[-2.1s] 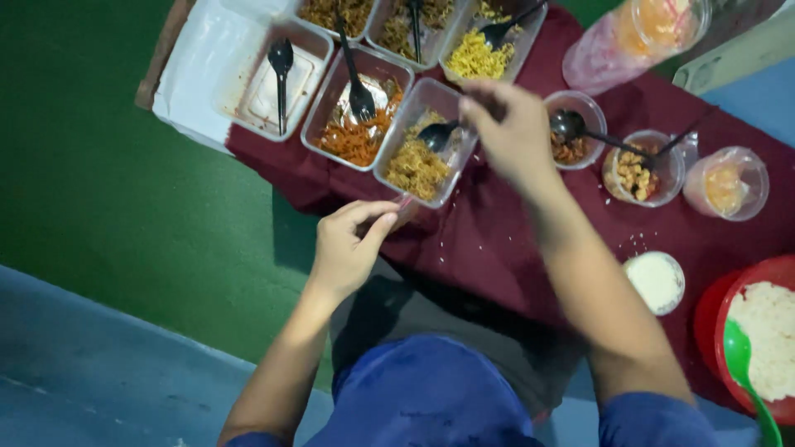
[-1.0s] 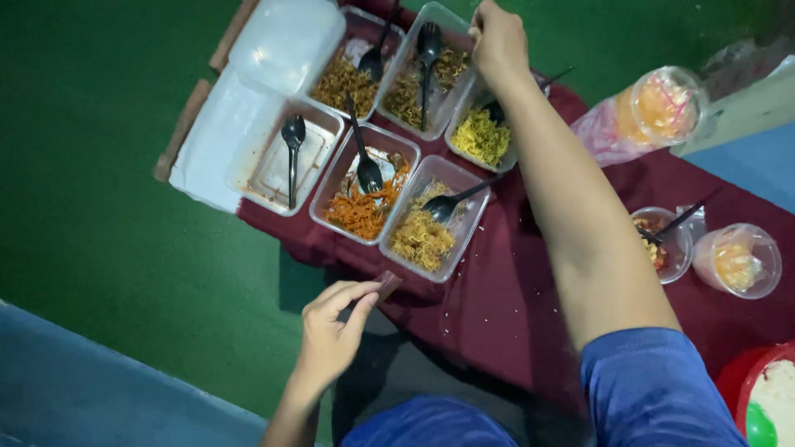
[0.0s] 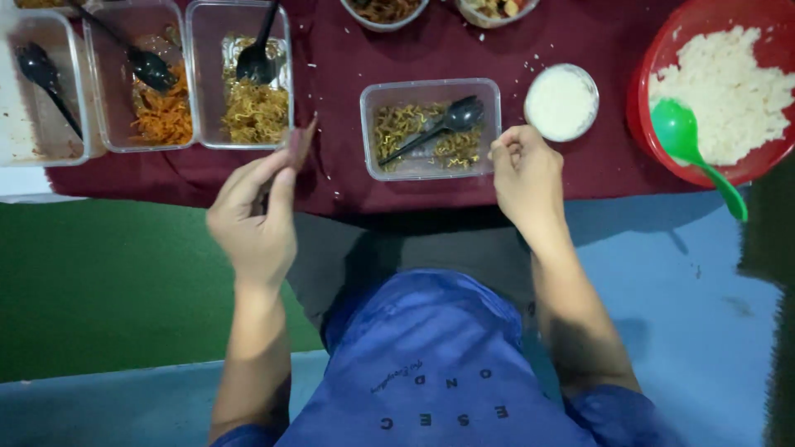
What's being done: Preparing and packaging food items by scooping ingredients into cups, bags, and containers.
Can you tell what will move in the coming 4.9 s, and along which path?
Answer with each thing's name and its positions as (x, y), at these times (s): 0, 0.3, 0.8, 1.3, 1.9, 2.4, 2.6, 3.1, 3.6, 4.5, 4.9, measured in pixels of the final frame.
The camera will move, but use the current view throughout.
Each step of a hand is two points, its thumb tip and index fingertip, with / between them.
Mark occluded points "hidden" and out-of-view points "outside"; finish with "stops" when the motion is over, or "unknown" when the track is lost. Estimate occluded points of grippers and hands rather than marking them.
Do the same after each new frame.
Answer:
black plastic spork: (437, 127) (437, 127) (437, 127) (437, 127) (437, 127) (437, 127) (437, 127) (437, 127) (455, 113) (441, 151) (472, 156)
small clear zip bag: (302, 144) (397, 135) (450, 173) (459, 163) (460, 158) (465, 174) (450, 176) (452, 182) (360, 160) (394, 127) (394, 124)
left hand: (288, 167)/(287, 154) (372, 164)/(396, 137) (451, 157)/(458, 154) (471, 185)/(481, 174) (425, 166)/(438, 163) (453, 182)/(449, 186) (450, 176)/(454, 174) (452, 198)/(452, 188) (367, 176)/(360, 177) (385, 143)/(389, 138) (390, 142)/(389, 134)
right hand: (500, 144)/(499, 144) (460, 170)/(491, 134) (461, 175)/(467, 164) (473, 171)/(468, 163) (473, 162)/(474, 153) (472, 172)/(486, 154) (457, 184)/(470, 168) (458, 183)/(464, 169) (411, 150)/(407, 160) (459, 185)/(446, 183) (472, 194)/(459, 186)

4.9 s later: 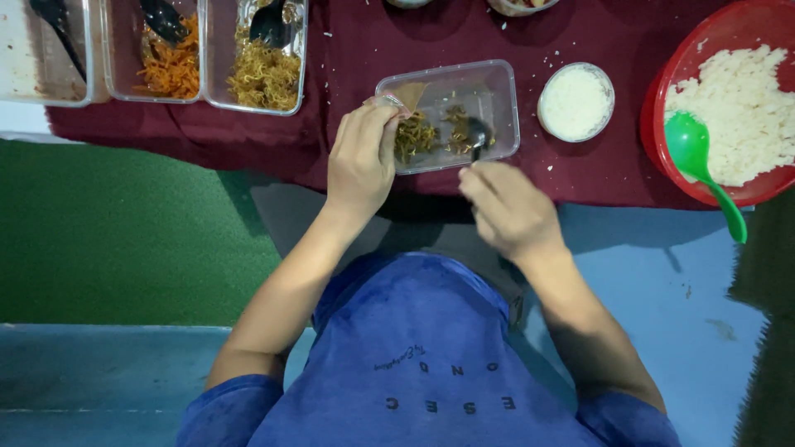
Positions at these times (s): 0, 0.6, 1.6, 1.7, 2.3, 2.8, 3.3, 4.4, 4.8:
black plastic spork: (478, 147) (497, 143) (501, 121) (507, 119) (528, 107) (499, 113) (533, 104) (522, 110) (505, 120)
small clear zip bag: (402, 99) (403, 99) (402, 91) (410, 94) (433, 116) (434, 121) (426, 114) (423, 111) (431, 108)
left hand: (396, 117)/(397, 109) (397, 114)/(395, 109) (396, 108)/(395, 109) (402, 106)/(397, 104) (431, 122)/(429, 119) (423, 127)/(416, 135) (416, 119)/(400, 129) (416, 120)/(412, 116) (425, 112)/(423, 114)
right hand: (473, 181)/(461, 172) (496, 157)/(492, 150) (548, 110)/(535, 109) (559, 109)/(546, 107) (581, 93)/(569, 100) (523, 110)/(520, 107) (569, 95)/(554, 106) (578, 110)/(563, 105) (537, 128)/(534, 122)

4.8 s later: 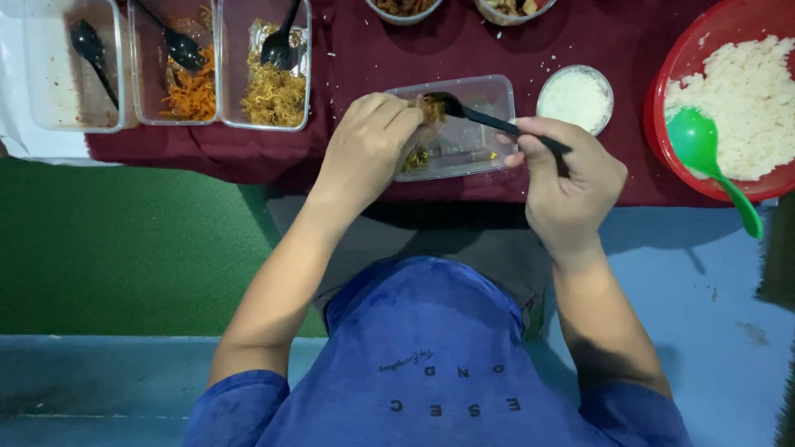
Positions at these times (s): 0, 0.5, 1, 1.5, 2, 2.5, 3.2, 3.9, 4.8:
black plastic spork: (492, 122) (487, 137) (496, 106) (470, 102) (507, 102) (507, 109) (465, 143) stops
small clear zip bag: (425, 115) (422, 120) (404, 112) (388, 113) (421, 116) (422, 120) (420, 122) (442, 149) (450, 185)
left hand: (420, 119)/(418, 121) (409, 119)/(410, 125) (389, 115)/(387, 123) (388, 124)/(391, 121) (416, 122)/(407, 122) (416, 125)/(405, 121) (435, 116)/(426, 118) (441, 141)/(443, 135) (423, 164)/(409, 154)
right hand: (522, 128)/(520, 122) (512, 148)/(513, 139) (527, 101)/(520, 100) (503, 96)/(495, 91) (553, 97)/(544, 97) (549, 110)/(541, 108) (493, 145)/(530, 112) (457, 141)/(458, 132) (465, 185)/(467, 186)

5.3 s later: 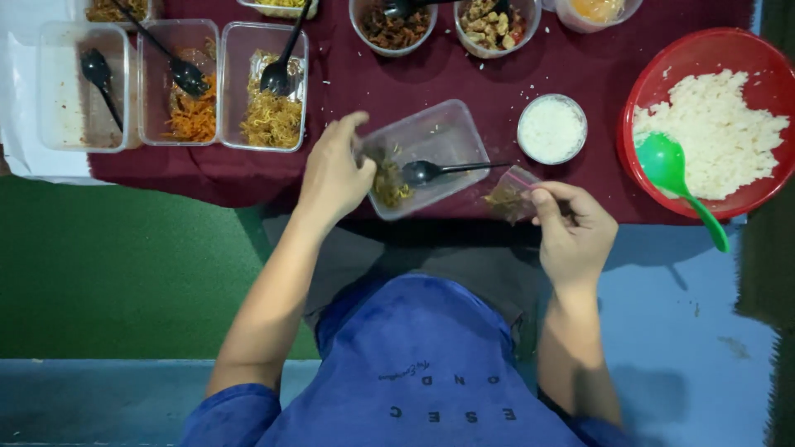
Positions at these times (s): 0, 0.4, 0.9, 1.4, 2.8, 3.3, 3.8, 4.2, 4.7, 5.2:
clear container of dark brown noodles: (420, 160) (411, 148) (280, 67) outside hidden outside stops
small clear zip bag: (511, 195) (541, 185) (454, 158) (454, 158) (454, 158) (475, 143) (496, 132) (501, 141) stops
clear container of golden noodles: (265, 87) (265, 87) (265, 87) (265, 87) (269, 87) (283, 97) (373, 154) (402, 150) (407, 148) (413, 148)
black plastic spork: (284, 57) (284, 57) (284, 57) (284, 57) (284, 57) (284, 57) (284, 57) (284, 57) (453, 168) (459, 169)
left hand: (365, 158)/(366, 121) (353, 151)/(355, 147) (221, 102)/(233, 106) outside (267, 145)/(272, 158) (265, 159)/(250, 152) (318, 176)/(315, 168) (348, 156)/(344, 146) (356, 160)/(346, 137) (381, 137)/(368, 107)
right hand: (539, 188)/(539, 185) (581, 171)/(569, 170) (479, 141)/(489, 119) (500, 170)/(504, 154) (425, 185)/(431, 176) (462, 173)/(471, 156) (487, 156)/(496, 133) (515, 170)/(512, 159) (475, 190)/(483, 173) (486, 188)/(494, 165)

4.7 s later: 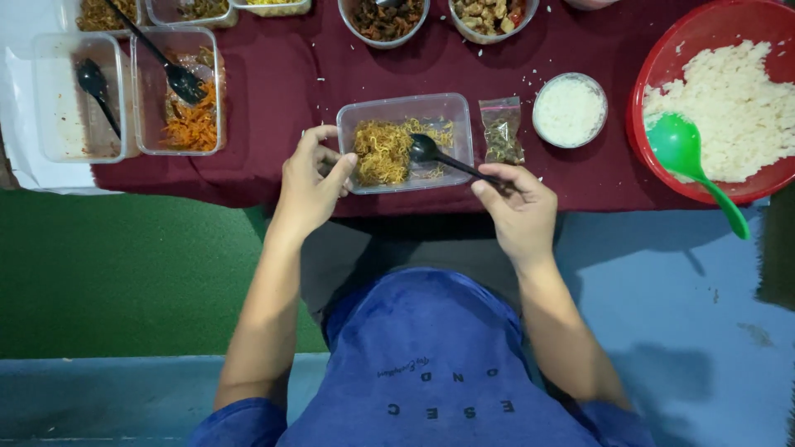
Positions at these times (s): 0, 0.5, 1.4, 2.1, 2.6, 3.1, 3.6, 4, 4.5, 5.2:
black plastic spork: (452, 161) (455, 163) (449, 160) (449, 160) (449, 160) (449, 160) (449, 160) (449, 160) (449, 160) (465, 130)
small clear zip bag: hidden hidden hidden (516, 162) (422, 196) (425, 212) (421, 209) (415, 201) (397, 216) (354, 134)
left hand: (351, 159)/(341, 135) (375, 134)/(360, 104) outside (504, 148)/(502, 153) (450, 227)/(435, 226) (422, 232)/(428, 231) (407, 216)/(411, 214) (402, 208)/(400, 204) (386, 231)/(385, 232) (344, 160)/(346, 154)
right hand: (476, 184)/(483, 166) (487, 181)/(494, 157) (653, 165)/(692, 134) (537, 179)/(540, 166) (435, 214)/(435, 209) (444, 215)/(437, 215) (416, 228)/(420, 198) (428, 218)/(445, 208) (468, 188)/(491, 166) (479, 137)/(478, 132)

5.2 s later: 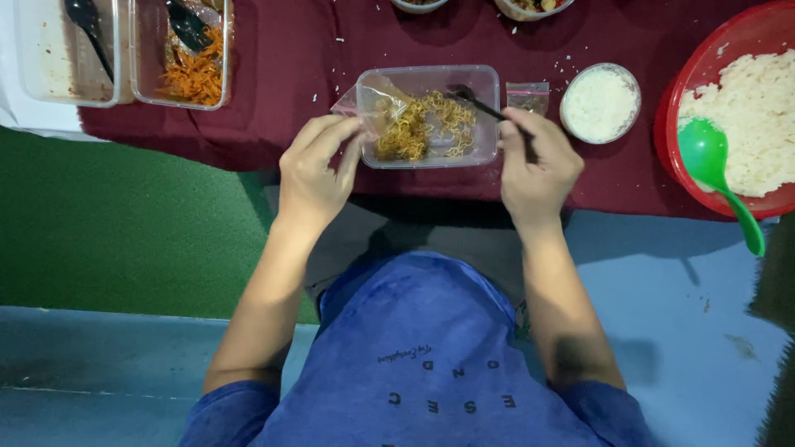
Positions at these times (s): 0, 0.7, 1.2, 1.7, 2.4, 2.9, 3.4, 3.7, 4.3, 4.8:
black plastic spork: (489, 110) (483, 132) (474, 137) (506, 120) (471, 103) (454, 103) (450, 116) (509, 96) (464, 124) (474, 138)
small clear zip bag: (370, 102) (377, 97) (377, 100) (381, 93) (423, 124) (423, 135) (421, 136) (408, 115) (389, 109) (388, 112)
left hand: (356, 130)/(360, 123) (371, 117)/(369, 110) (378, 117)/(373, 112) (387, 111)/(376, 111) (425, 139)/(422, 121) (433, 141)/(414, 134) (416, 129)/(417, 129) (393, 116)/(396, 116) (381, 119)/(371, 123) (384, 119)/(372, 120)
right hand: (504, 120)/(504, 115) (513, 132)/(506, 130) (505, 126)/(498, 124) (558, 113)/(546, 111) (482, 79)/(483, 81) (467, 93)/(463, 92) (467, 103)/(462, 103) (546, 81)/(535, 86) (492, 109)/(484, 108) (502, 124)/(497, 122)

